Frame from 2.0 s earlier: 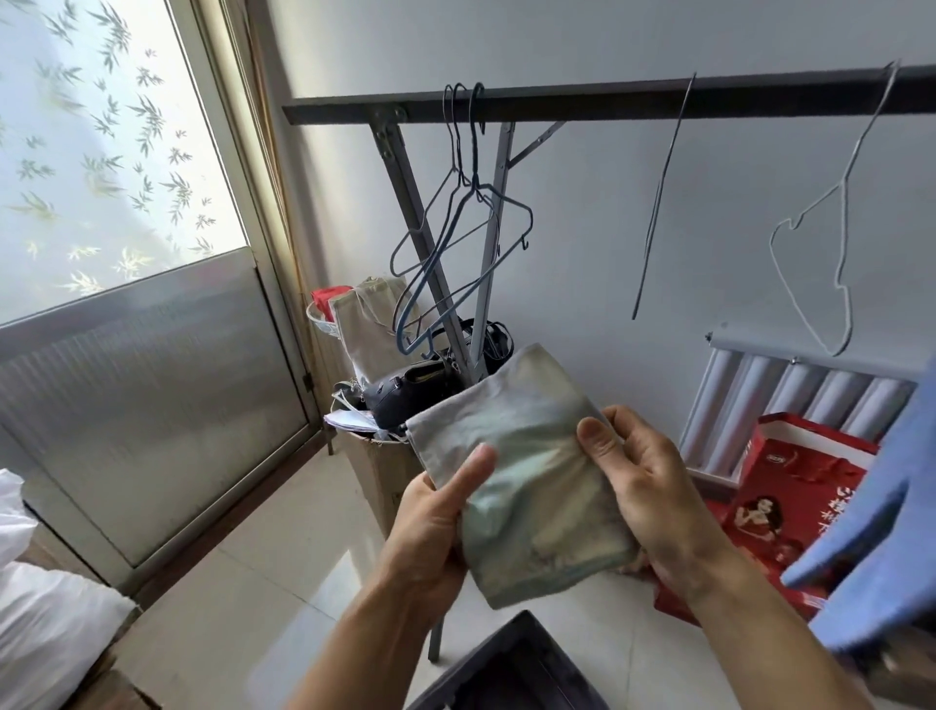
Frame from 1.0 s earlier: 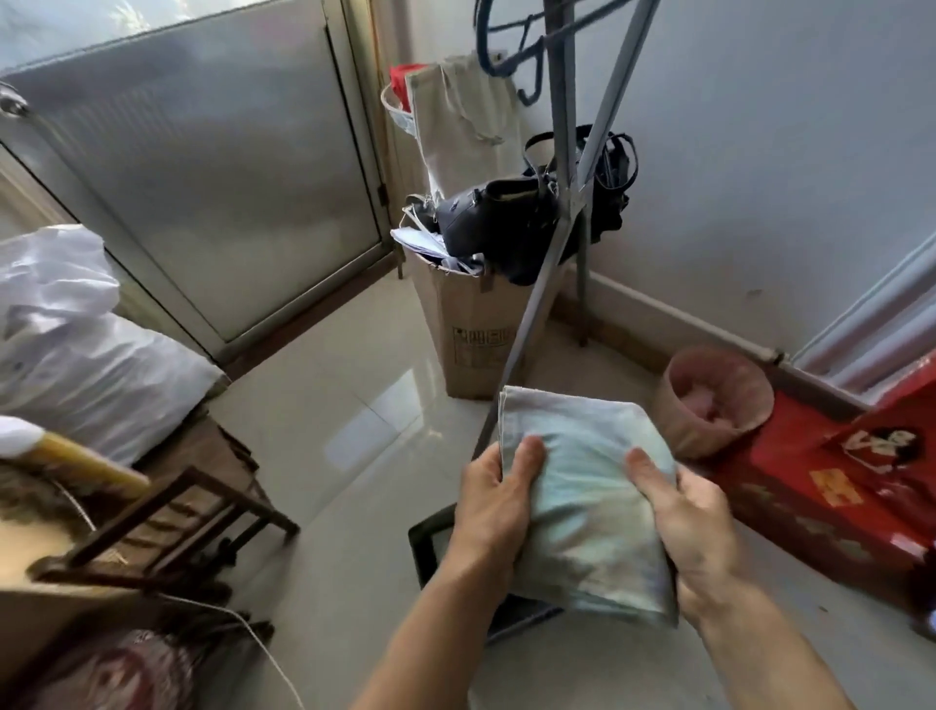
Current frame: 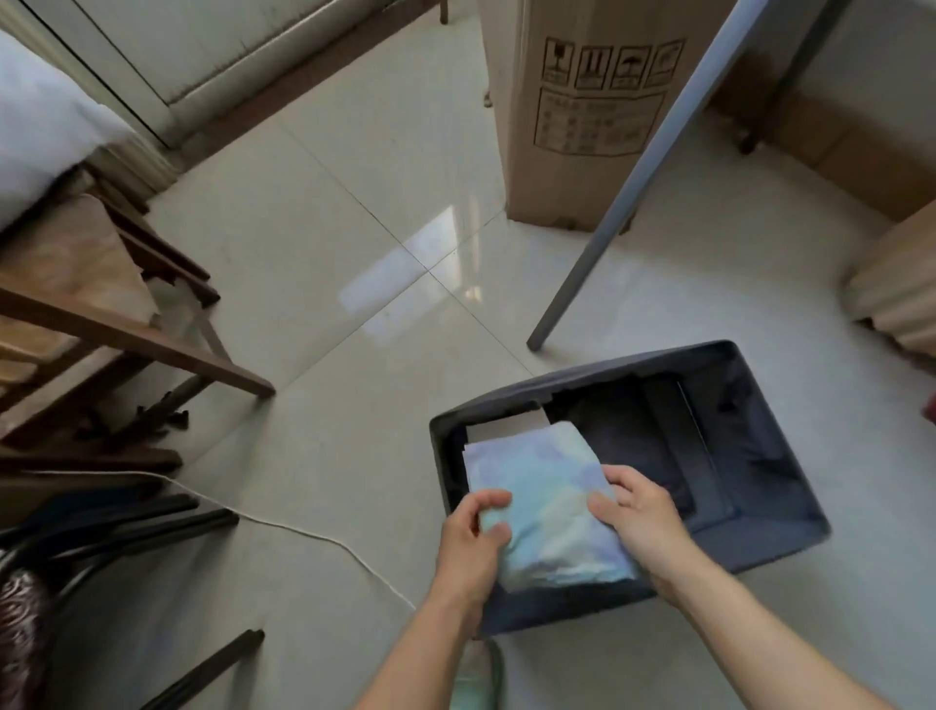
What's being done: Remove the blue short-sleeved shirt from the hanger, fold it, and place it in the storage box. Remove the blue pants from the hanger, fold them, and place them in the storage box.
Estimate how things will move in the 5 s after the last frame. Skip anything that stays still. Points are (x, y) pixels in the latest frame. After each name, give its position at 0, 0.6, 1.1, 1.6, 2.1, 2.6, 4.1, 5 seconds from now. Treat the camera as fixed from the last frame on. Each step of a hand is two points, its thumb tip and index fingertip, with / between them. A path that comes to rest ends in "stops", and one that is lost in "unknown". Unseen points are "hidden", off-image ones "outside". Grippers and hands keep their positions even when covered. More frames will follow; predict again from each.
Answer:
left hand: (503, 539)/(514, 508) (518, 495)/(525, 481) outside unknown

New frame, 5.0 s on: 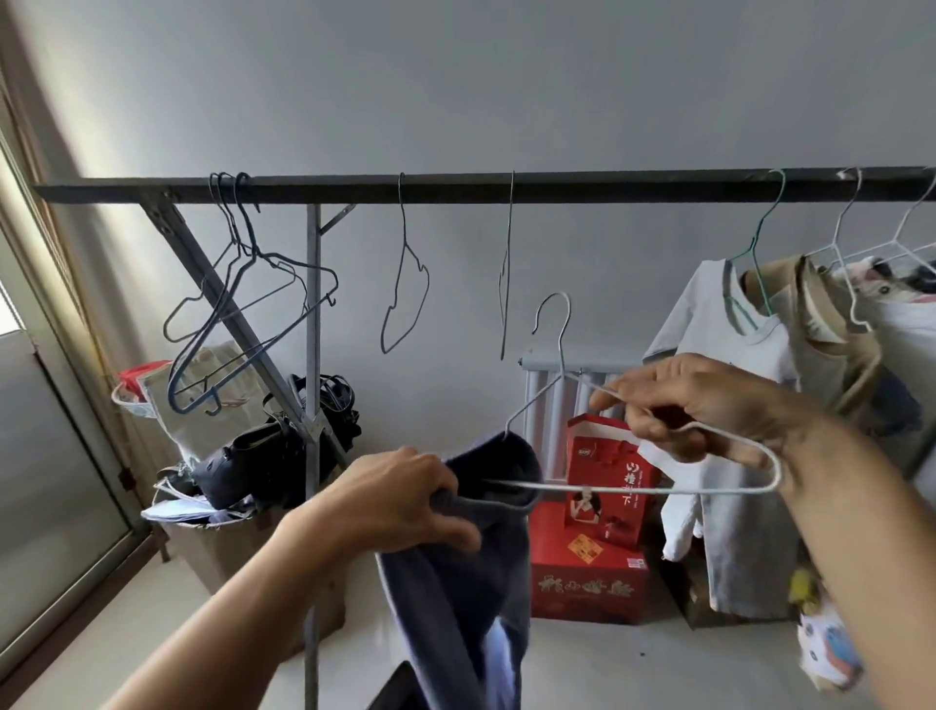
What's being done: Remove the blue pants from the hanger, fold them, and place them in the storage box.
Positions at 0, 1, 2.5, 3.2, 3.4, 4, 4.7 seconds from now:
blue pants: (465, 586) (387, 508) (409, 509) (389, 531) (419, 538) (415, 554) (445, 548)
white wire hanger: (600, 432) (538, 283) (372, 289) stops
left hand: (481, 535)/(424, 509) (377, 424)/(388, 438) (316, 366)/(316, 368) (370, 379)/(352, 362) (366, 405)/(359, 393) (374, 419)/(382, 448) (384, 434)/(365, 423)
right hand: (611, 390)/(593, 412) (557, 260)/(554, 280) (461, 348)/(494, 364) (446, 357)/(447, 345) (458, 356)/(450, 349) (433, 430)/(438, 403) (431, 437)/(462, 404)

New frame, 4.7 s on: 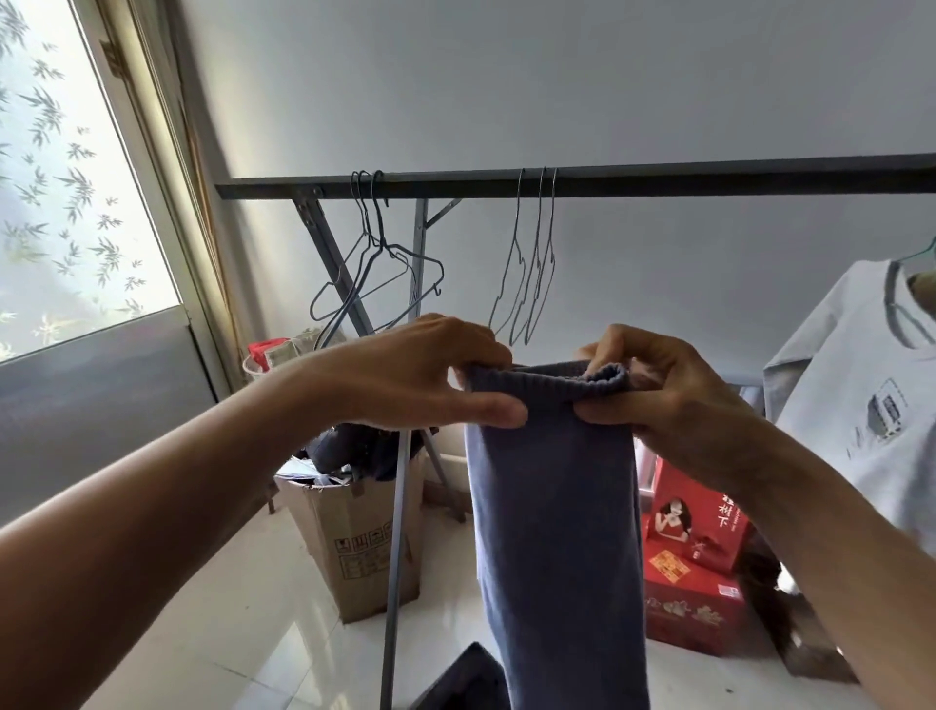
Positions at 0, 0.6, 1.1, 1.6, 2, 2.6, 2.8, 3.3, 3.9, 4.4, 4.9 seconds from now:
blue pants: (559, 534) (529, 482) (562, 471) (583, 466) (615, 443) (609, 455) (598, 447) (594, 440) (572, 526) (557, 469) (543, 520)
left hand: (531, 414)/(503, 404) (524, 363)/(499, 349) (496, 403)/(486, 398) (478, 481)/(538, 479) (553, 517)/(539, 504) (547, 516)/(543, 496) (527, 493)/(510, 435) (494, 449)/(494, 476) (491, 418)/(535, 417) (510, 412)/(504, 350) (505, 383)/(469, 332)
right hand: (574, 423)/(606, 394) (571, 374)/(585, 314) (591, 292)/(588, 265) (612, 294)/(614, 271) (674, 275)/(685, 250) (684, 295)/(690, 285) (689, 300)/(690, 288) (703, 287)/(710, 310) (693, 391)/(601, 404) (597, 396)/(581, 390) (574, 391)/(603, 336)

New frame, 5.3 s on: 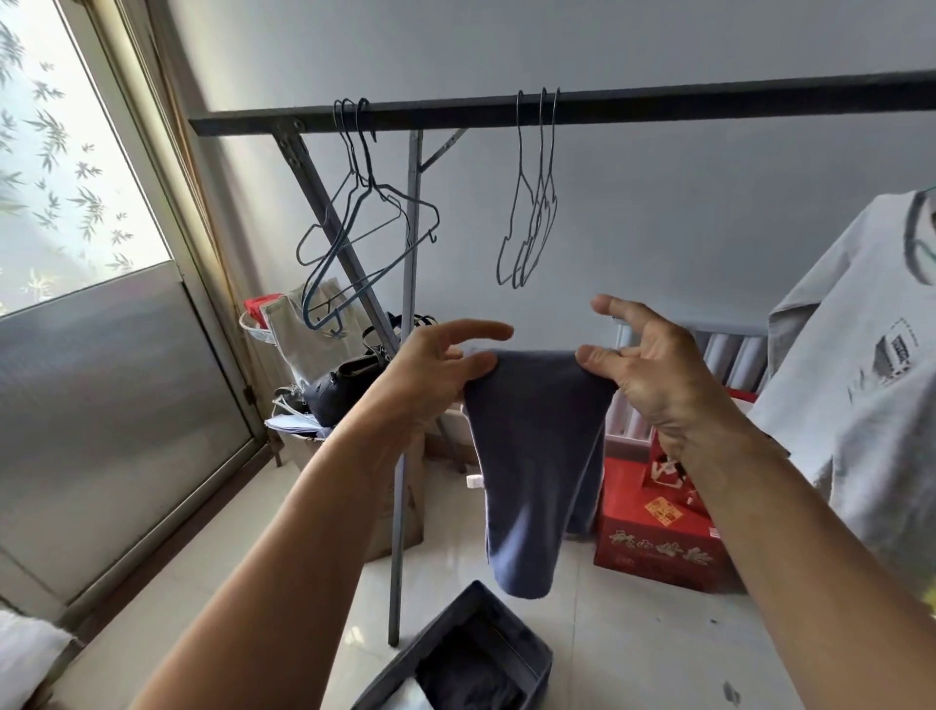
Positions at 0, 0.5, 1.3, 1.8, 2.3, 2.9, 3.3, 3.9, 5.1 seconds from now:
blue pants: (534, 454) (535, 445) (528, 459) (555, 421) (532, 454) (509, 437) (491, 445) (389, 445) outside
left hand: (494, 355)/(516, 331) (494, 356)/(490, 346) (559, 313)/(521, 339) (531, 425)/(531, 414) (468, 356)/(496, 381) (449, 334)/(469, 377) (453, 424)/(447, 376) (370, 442)/(385, 460) outside
right hand: (573, 346)/(586, 291) (585, 339)/(583, 326) (517, 379)/(526, 352) (603, 298)/(583, 292) (563, 360)/(602, 315) (544, 380)/(553, 361) (513, 355)/(522, 354) (413, 431)/(411, 432) outside

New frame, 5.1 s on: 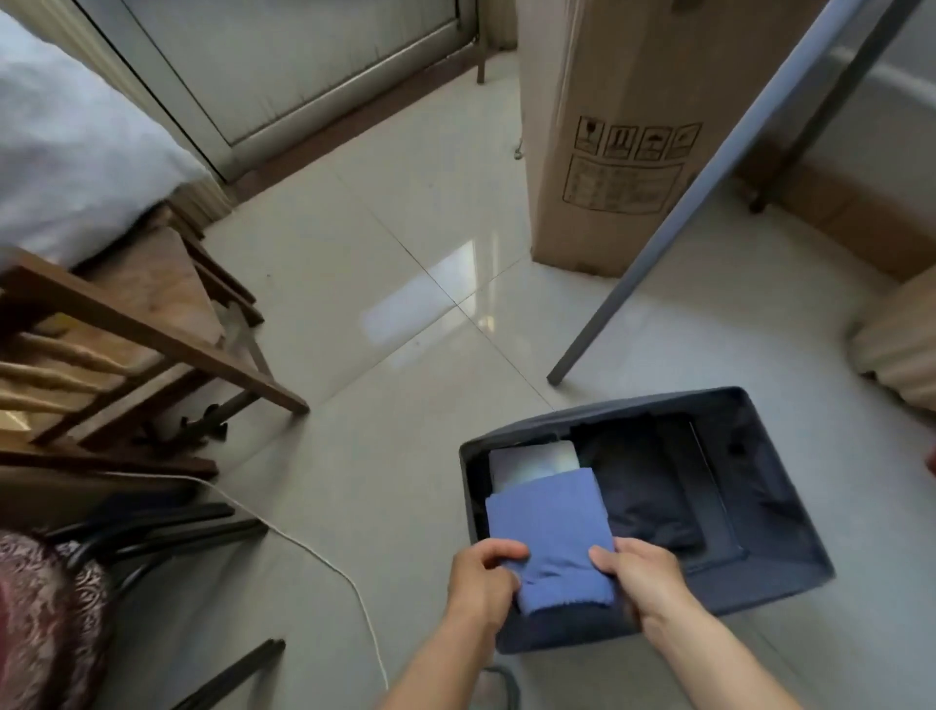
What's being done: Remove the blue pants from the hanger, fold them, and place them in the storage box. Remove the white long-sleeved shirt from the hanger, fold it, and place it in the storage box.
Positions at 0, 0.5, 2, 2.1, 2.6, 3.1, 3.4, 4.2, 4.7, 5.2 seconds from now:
blue pants: (553, 537) (540, 494) hidden hidden hidden hidden hidden hidden hidden hidden
left hand: (506, 587)/(528, 557) (525, 543)/(527, 514) unknown
right hand: (588, 560)/(586, 551) (578, 535)/(576, 515) unknown

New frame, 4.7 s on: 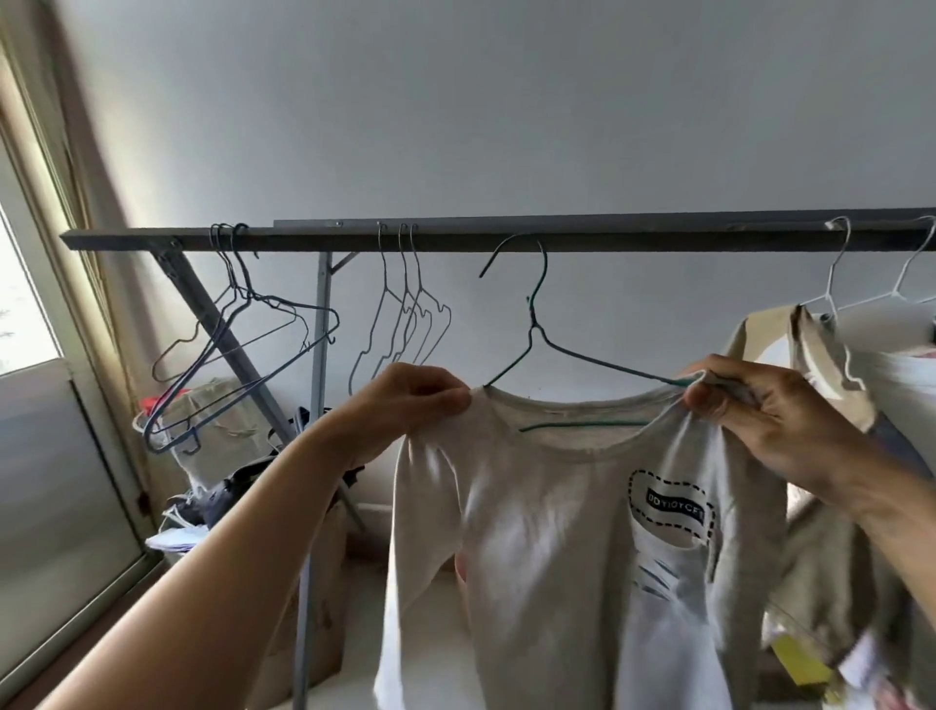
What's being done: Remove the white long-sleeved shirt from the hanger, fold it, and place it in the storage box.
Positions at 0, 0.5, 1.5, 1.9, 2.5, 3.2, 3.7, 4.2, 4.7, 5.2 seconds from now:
white long-sleeved shirt: (570, 542) (571, 531) (400, 572) (397, 557) (390, 572) (414, 591) (447, 613) (476, 655) (477, 608) (457, 570)
green wire hanger: (570, 378) (550, 383) (564, 279) (489, 309) (466, 343) stops
left hand: (469, 400)/(474, 411) (461, 356)/(450, 370) (424, 416)/(419, 433) (420, 401)/(414, 412) (411, 403)/(408, 415) (335, 431)/(330, 446) (366, 439)/(372, 467) (438, 463)/(460, 487) (426, 481)/(449, 484) (461, 423)/(472, 420)
right hand: (673, 386)/(669, 396) (687, 374)/(684, 405) (649, 254)/(638, 275) (540, 333)/(534, 337) (411, 455)/(397, 453) (526, 434)/(517, 492) (496, 453)/(504, 485) (441, 475)/(442, 484) (474, 482)/(476, 500) (500, 447)/(491, 447)

